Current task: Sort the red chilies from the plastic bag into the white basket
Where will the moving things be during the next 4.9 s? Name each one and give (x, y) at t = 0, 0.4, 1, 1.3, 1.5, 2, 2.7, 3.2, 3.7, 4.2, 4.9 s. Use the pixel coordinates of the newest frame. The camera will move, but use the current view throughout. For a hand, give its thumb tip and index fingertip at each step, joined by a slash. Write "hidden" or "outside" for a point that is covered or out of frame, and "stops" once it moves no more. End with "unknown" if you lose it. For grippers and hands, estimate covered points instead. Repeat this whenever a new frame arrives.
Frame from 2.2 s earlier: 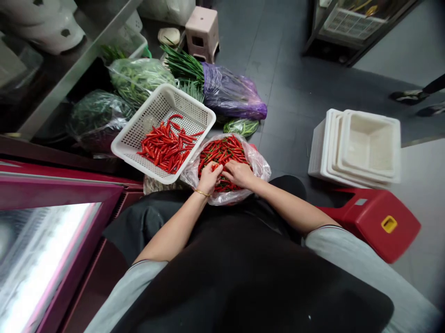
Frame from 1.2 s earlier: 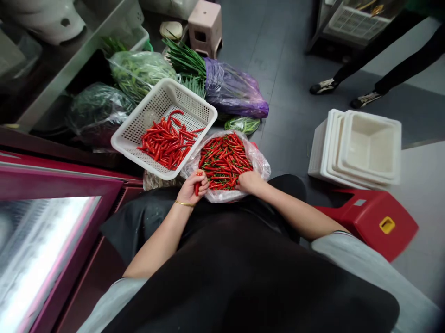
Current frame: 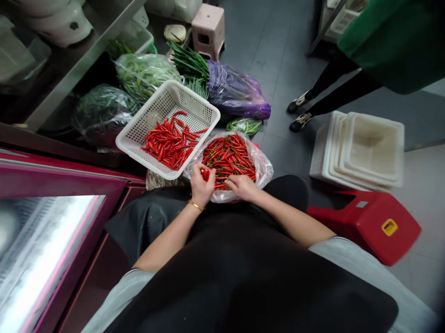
handful of red chilies: (205, 174) (211, 171) (205, 177) (199, 169) (205, 169) (219, 178) (216, 175) (219, 181) (211, 166) (204, 169) (220, 174)
left hand: (214, 171)/(205, 170) (222, 169)/(217, 172) (214, 170)/(208, 173) (209, 164)/(206, 167) (218, 169)/(216, 167) (227, 179)/(221, 183) (223, 175)/(224, 174) (229, 183)/(223, 186) (222, 169)/(218, 166) (218, 170)/(215, 171) (233, 177)/(230, 173)
right hand: (225, 182)/(229, 186) (224, 168)/(228, 168) (220, 171)/(221, 169) (222, 154)/(222, 155) (230, 167)/(232, 168) (229, 174)/(230, 176) (224, 167)/(224, 169) (227, 179)/(230, 180) (218, 162)/(222, 163) (229, 165)/(229, 165) (229, 161)/(233, 168)

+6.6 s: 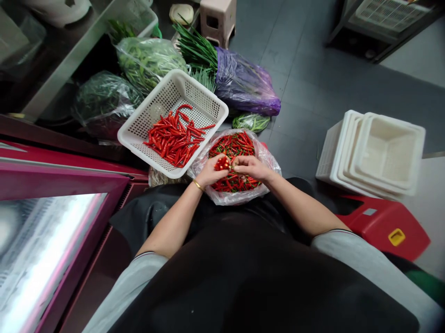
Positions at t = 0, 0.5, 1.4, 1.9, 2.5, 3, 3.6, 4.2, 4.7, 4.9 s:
handful of red chilies: hidden hidden (231, 182) (226, 181) (221, 170) (217, 166) (222, 171) (223, 165) (218, 159) (230, 167)
left hand: (227, 170)/(227, 165) (212, 160)/(209, 164) (229, 185)/(232, 186) (229, 182)/(229, 183) (229, 174)/(229, 174) (226, 167)/(226, 164) (233, 171)/(230, 173) (236, 170)/(229, 173) (228, 164)/(223, 162) (242, 172)/(231, 172)
right hand: (235, 166)/(235, 168) (231, 179)/(233, 175) (235, 176)/(240, 182) (230, 185)/(236, 188) (244, 165)/(246, 168) (233, 157)/(235, 159) (241, 155)/(241, 159) (231, 159)/(231, 161) (229, 152)/(232, 157) (235, 161)/(237, 165)

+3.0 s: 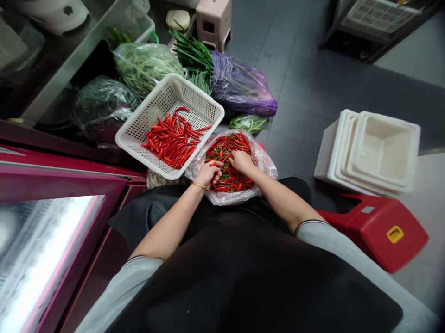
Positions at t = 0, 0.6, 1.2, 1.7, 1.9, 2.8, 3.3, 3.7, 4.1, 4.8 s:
handful of red chilies: (214, 166) (218, 171) (220, 164) (215, 159) (227, 166) (221, 164) (207, 158) (210, 162) (208, 157) (213, 154)
left hand: (223, 166)/(223, 164) (229, 170)/(226, 172) (233, 169)/(225, 172) (225, 163)/(220, 162) (239, 171)/(228, 172) (230, 171)/(228, 166) (216, 161)/(210, 161) (220, 165)/(213, 163) (217, 161)/(212, 160) (227, 155)/(220, 154)
right hand: (230, 157)/(233, 159) (237, 154)/(237, 158) (228, 159)/(228, 161) (225, 152)/(229, 157) (232, 160)/(234, 165) (230, 164)/(238, 170) (230, 156)/(232, 158) (223, 159)/(221, 157) (223, 160)/(224, 160) (233, 149)/(236, 156)

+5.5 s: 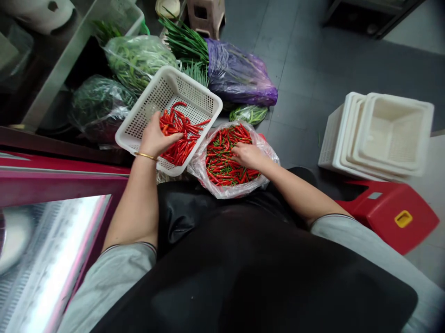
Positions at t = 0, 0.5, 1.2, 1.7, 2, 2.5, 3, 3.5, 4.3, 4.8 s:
handful of red chilies: hidden (226, 152) (219, 151) (219, 162) (208, 156) (227, 173) (202, 163) (218, 159) (200, 160) (218, 167)
right hand: (233, 159)/(234, 154) (234, 145)/(234, 151) (226, 146)/(227, 149) (234, 147)/(235, 155) (243, 162)/(241, 158) (228, 167)/(236, 175) (225, 156)/(228, 152) (229, 154)/(230, 152) (233, 170)/(233, 166) (229, 173)/(227, 171)

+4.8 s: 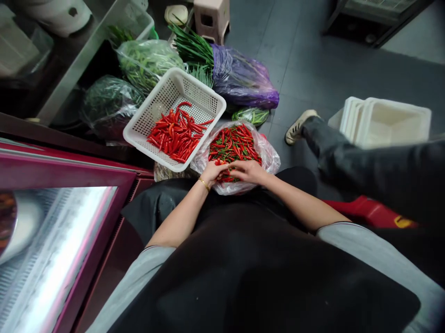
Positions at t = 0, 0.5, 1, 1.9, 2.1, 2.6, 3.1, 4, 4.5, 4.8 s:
handful of red chilies: (220, 164) (216, 158) (214, 157) (202, 151) (199, 149) (213, 156) (214, 154) (204, 155) (213, 146) (185, 141)
left hand: (233, 165)/(224, 168) (226, 161)/(221, 165) (225, 161)/(218, 162) (217, 152)/(209, 153) (212, 150)/(202, 152) (221, 160)/(218, 160) (220, 158)/(216, 155) (217, 161)/(214, 156) (225, 154)/(221, 146) (196, 145)/(189, 137)
right hand: (230, 169)/(229, 168) (225, 160)/(229, 158) (219, 150)/(221, 155) (227, 157)/(229, 157) (218, 167)/(221, 163) (224, 160)/(225, 159) (233, 149)/(234, 148) (228, 172)/(228, 170) (227, 143)/(227, 151) (216, 171)/(215, 170)

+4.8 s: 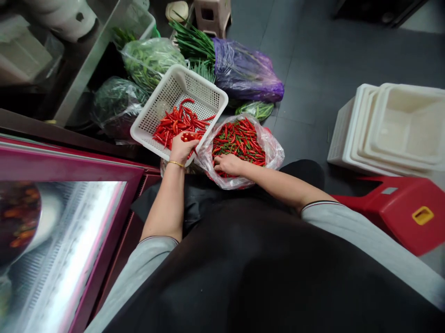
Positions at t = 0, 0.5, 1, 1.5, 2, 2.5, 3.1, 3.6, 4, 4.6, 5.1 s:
handful of red chilies: hidden hidden (225, 156) (223, 149) (208, 150) (222, 147) (216, 148) (222, 149) (228, 154) (221, 154) (219, 149)
left hand: (200, 140)/(194, 133) (233, 147)/(233, 153) (226, 140)/(222, 151) (232, 146)/(227, 153) (218, 144)/(217, 152) (229, 148)/(224, 151) (226, 148)/(222, 150) (232, 154)/(223, 156) (234, 158)/(229, 158) (234, 161)/(228, 162) (229, 149)/(224, 151)
right hand: (221, 166)/(220, 165) (233, 145)/(234, 146) (227, 152)/(233, 158) (224, 140)/(234, 149) (229, 164)/(229, 164) (231, 146)/(233, 146) (233, 148)/(236, 148) (235, 146)/(233, 145) (235, 153)/(237, 155) (224, 153)/(230, 160) (239, 139)/(244, 127)

